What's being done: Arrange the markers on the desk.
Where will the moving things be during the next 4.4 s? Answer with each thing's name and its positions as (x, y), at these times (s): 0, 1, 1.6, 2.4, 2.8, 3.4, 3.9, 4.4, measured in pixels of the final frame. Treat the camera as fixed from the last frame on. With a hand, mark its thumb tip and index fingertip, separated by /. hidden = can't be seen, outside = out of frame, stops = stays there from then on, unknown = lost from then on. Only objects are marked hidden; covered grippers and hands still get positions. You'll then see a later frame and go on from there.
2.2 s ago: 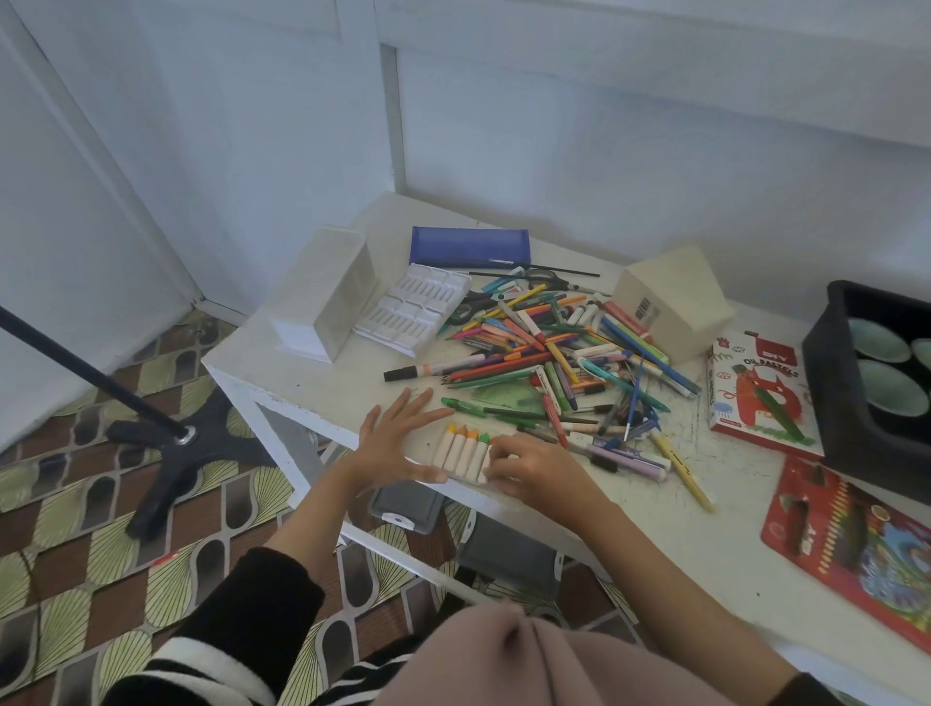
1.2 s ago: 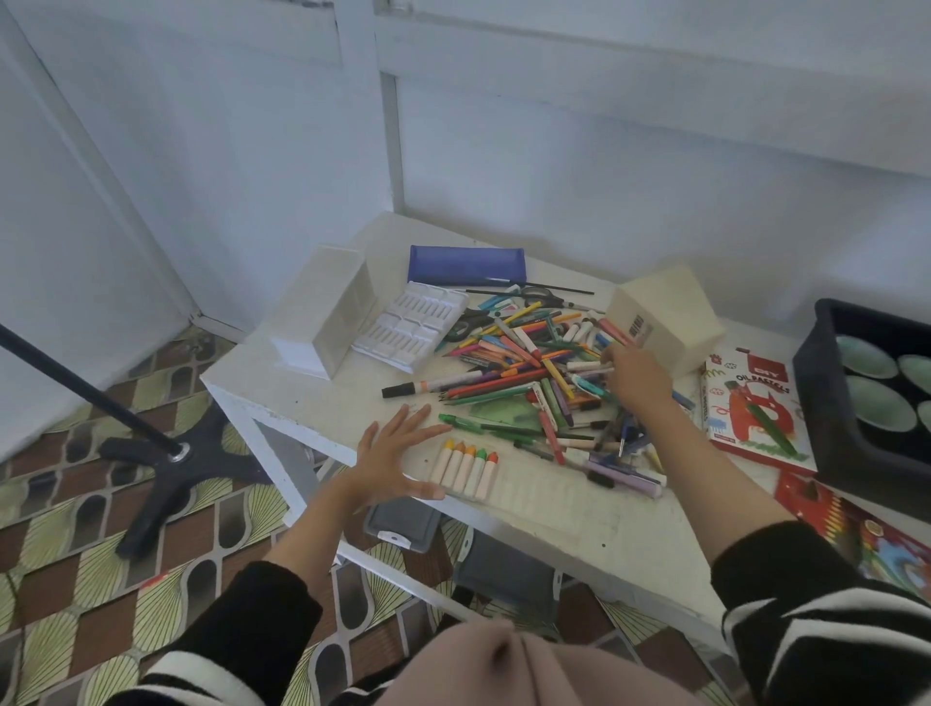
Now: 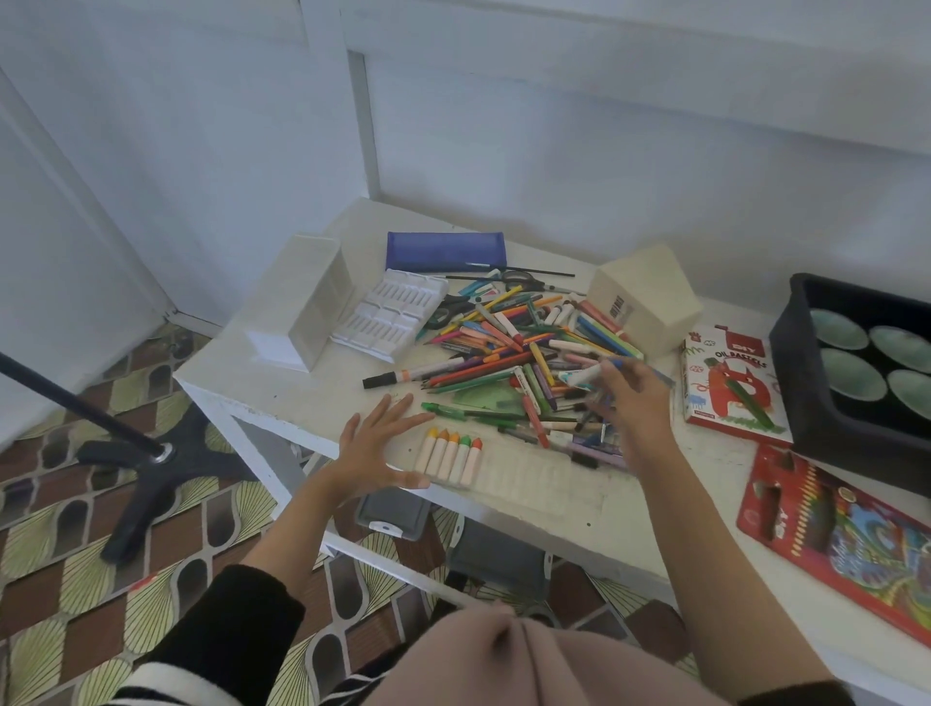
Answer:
blue oil pastel: (585, 376) (480, 470) stops
white oil pastel: hidden hidden hidden hidden (558, 345) (558, 345) (511, 437) (490, 468)
right hand: (604, 363)/(602, 360) (479, 479)/(476, 479) (483, 477)/(476, 474) (550, 384)/(546, 373) (566, 350)/(570, 338) (558, 349)/(557, 344) (518, 435)/(514, 423) (489, 487)/(483, 471)

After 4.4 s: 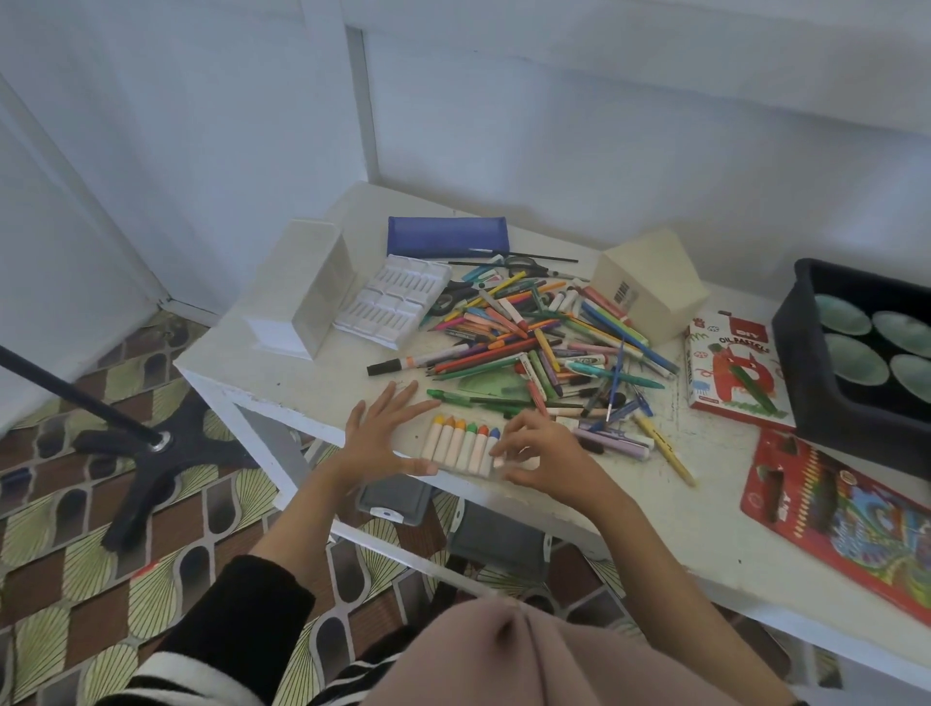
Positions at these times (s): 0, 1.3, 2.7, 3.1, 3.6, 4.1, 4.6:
reddish-brown oil pastel: hidden hidden (510, 312) (497, 461) (505, 467) (509, 459) (509, 459)
left hand: (441, 468)/(439, 399) (444, 472)/(443, 400) (449, 463)/(454, 393) (443, 462)/(456, 392) (445, 461)/(448, 393) (456, 453)/(453, 390) (456, 454)/(452, 388)
right hand: (497, 473)/(491, 458) (504, 464)/(506, 455) (519, 318)/(514, 310) (520, 444)/(505, 445) (514, 461)/(508, 458) (582, 292)/(562, 287) (591, 293)/(571, 291)

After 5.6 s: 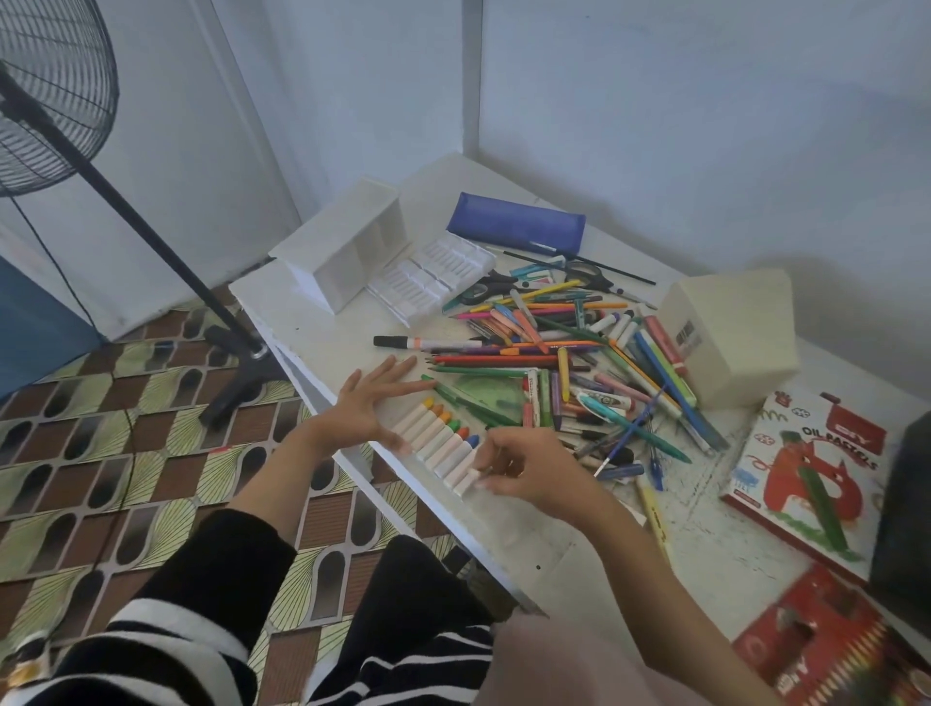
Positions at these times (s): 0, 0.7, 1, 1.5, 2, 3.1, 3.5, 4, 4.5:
dark brown oil pastel: (486, 460) (477, 490) (484, 483) stops
dark green oil pastel: hidden hidden hidden hidden (625, 334) (493, 488) (487, 501) (495, 492) (495, 492)
right hand: (484, 483)/(483, 474) (479, 475)/(470, 472) (592, 338)/(581, 330) (627, 330)/(624, 320) (637, 333)/(625, 319) (496, 494)/(472, 486) (496, 496)/(483, 492) (527, 423)/(518, 419) (618, 331)/(611, 333)

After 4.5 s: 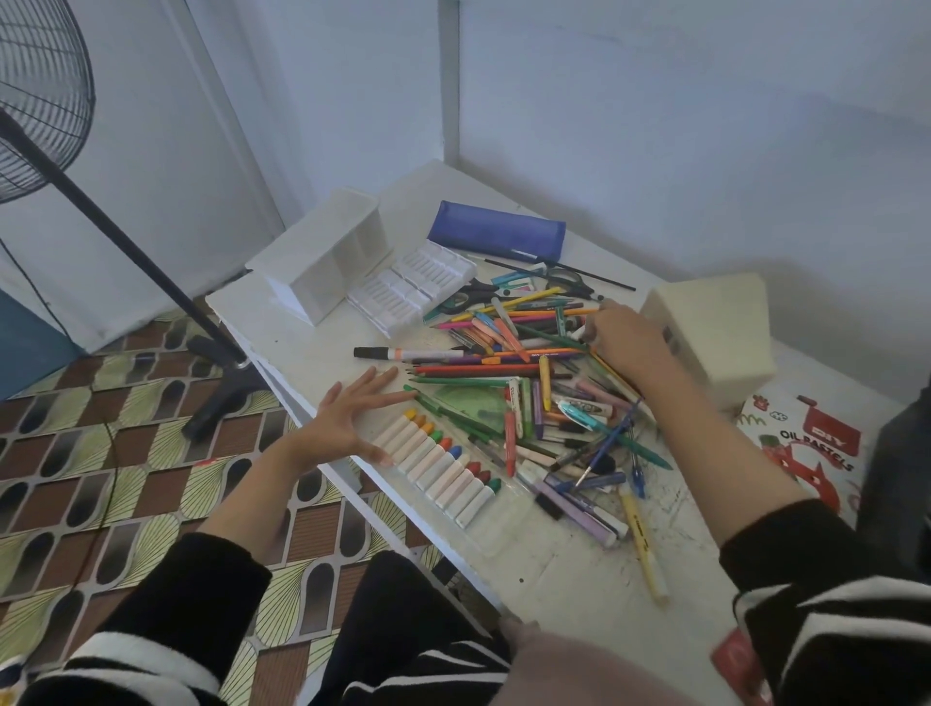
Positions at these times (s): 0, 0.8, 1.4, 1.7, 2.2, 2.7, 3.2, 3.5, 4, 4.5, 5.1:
black oil pastel: (583, 332) (563, 371) (488, 507) (480, 514) (475, 525) (487, 515) stops
dark purple oil pastel: (593, 334) (593, 334) (593, 334) (593, 334) (593, 334) (583, 330) (581, 328) (566, 332) (484, 535) (484, 539) (494, 526)
right hand: (599, 338)/(592, 339) (559, 372)/(552, 363) (472, 495)/(466, 497) (462, 532)/(463, 510) (473, 514)/(473, 503) (597, 331)/(573, 325) (595, 328)/(583, 329) (567, 327)/(564, 317) (496, 526)/(482, 520) (497, 531)/(502, 514) (483, 514)/(512, 517)

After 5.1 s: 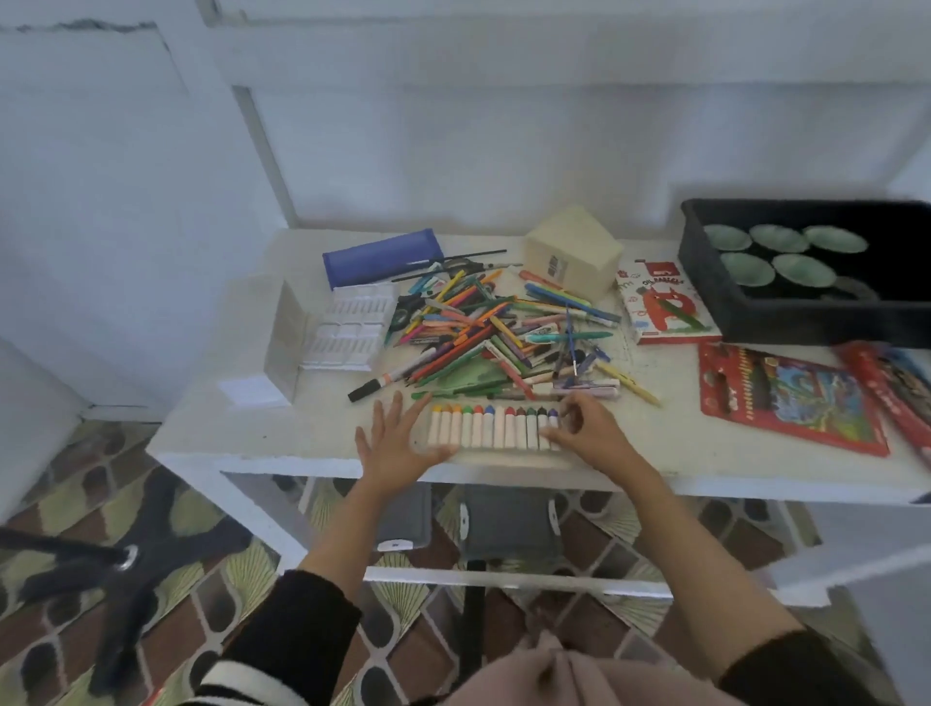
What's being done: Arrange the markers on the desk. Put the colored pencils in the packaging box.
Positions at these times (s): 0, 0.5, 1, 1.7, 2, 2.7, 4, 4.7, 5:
clear plastic pastel tray: (493, 429) (492, 428) (494, 428) (495, 428) (495, 429) (495, 429) (495, 429) (480, 428) (474, 428)
red and blue colored pencil box: (893, 390) (893, 390) (893, 390) (893, 390) (893, 390) outside outside (457, 417) (354, 445)
left hand: (454, 441)/(427, 392) (452, 444)/(418, 392) (446, 445)/(421, 395) (446, 447)/(420, 393) (453, 446)/(410, 392) (775, 429)/(785, 395) (900, 354)/(891, 332) (489, 459)/(456, 361) (382, 483)/(365, 397)
right hand: (539, 431)/(557, 419) (554, 406)/(561, 411) (581, 402)/(575, 404) (571, 418)/(572, 416) (587, 412)/(580, 409) outside (845, 428)/outside (508, 387)/(518, 377) (489, 451)/(497, 409)

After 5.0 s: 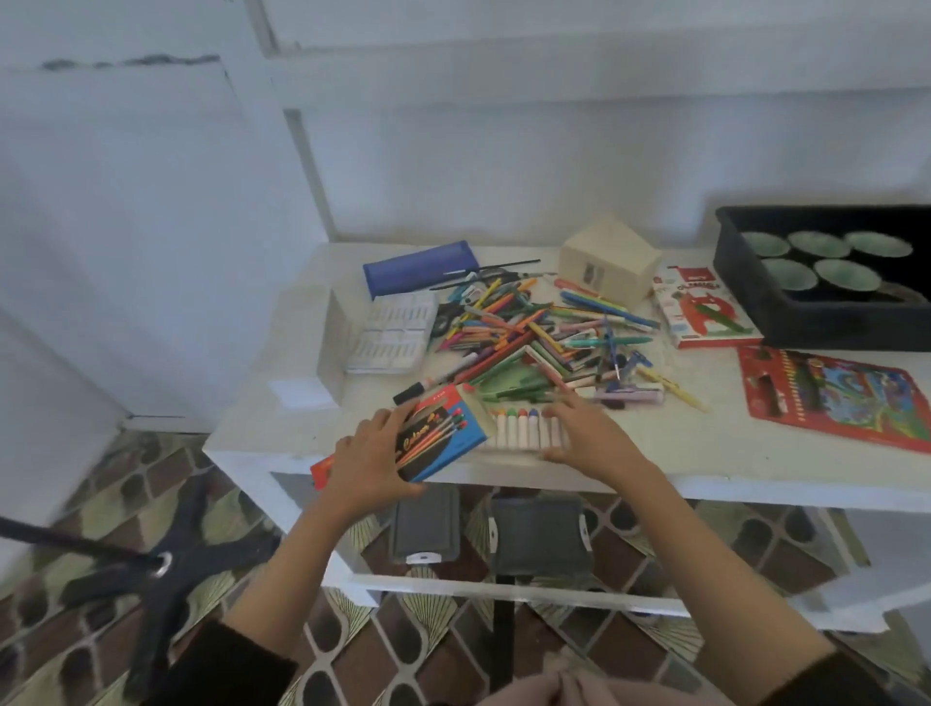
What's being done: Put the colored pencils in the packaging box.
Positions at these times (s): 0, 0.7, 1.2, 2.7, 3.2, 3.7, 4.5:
red oil pastel: (523, 432) (523, 432) (490, 440) hidden hidden hidden hidden
clear plastic pastel tray: (519, 431) (524, 439) (498, 441) (516, 367) hidden hidden hidden
red and blue colored pencil box: (412, 441) (356, 467) (354, 461) (415, 417) (444, 388) (512, 338) (556, 333)
thin blue pen: (612, 351) (612, 351) (612, 351) (612, 351) (612, 351) (611, 345) (600, 267)
left hand: (432, 483)/(414, 398) (373, 506)/(376, 425) (370, 499)/(388, 420) (448, 445)/(434, 361) (484, 408)/(440, 323) (557, 348)/(468, 309) (571, 327)/(504, 297)
right hand: (536, 453)/(541, 412) (546, 468)/(545, 414) (523, 467)/(502, 412) (494, 406)/(515, 319) (476, 370)/(480, 308) (609, 357)/(615, 335) (613, 265)/(622, 253)

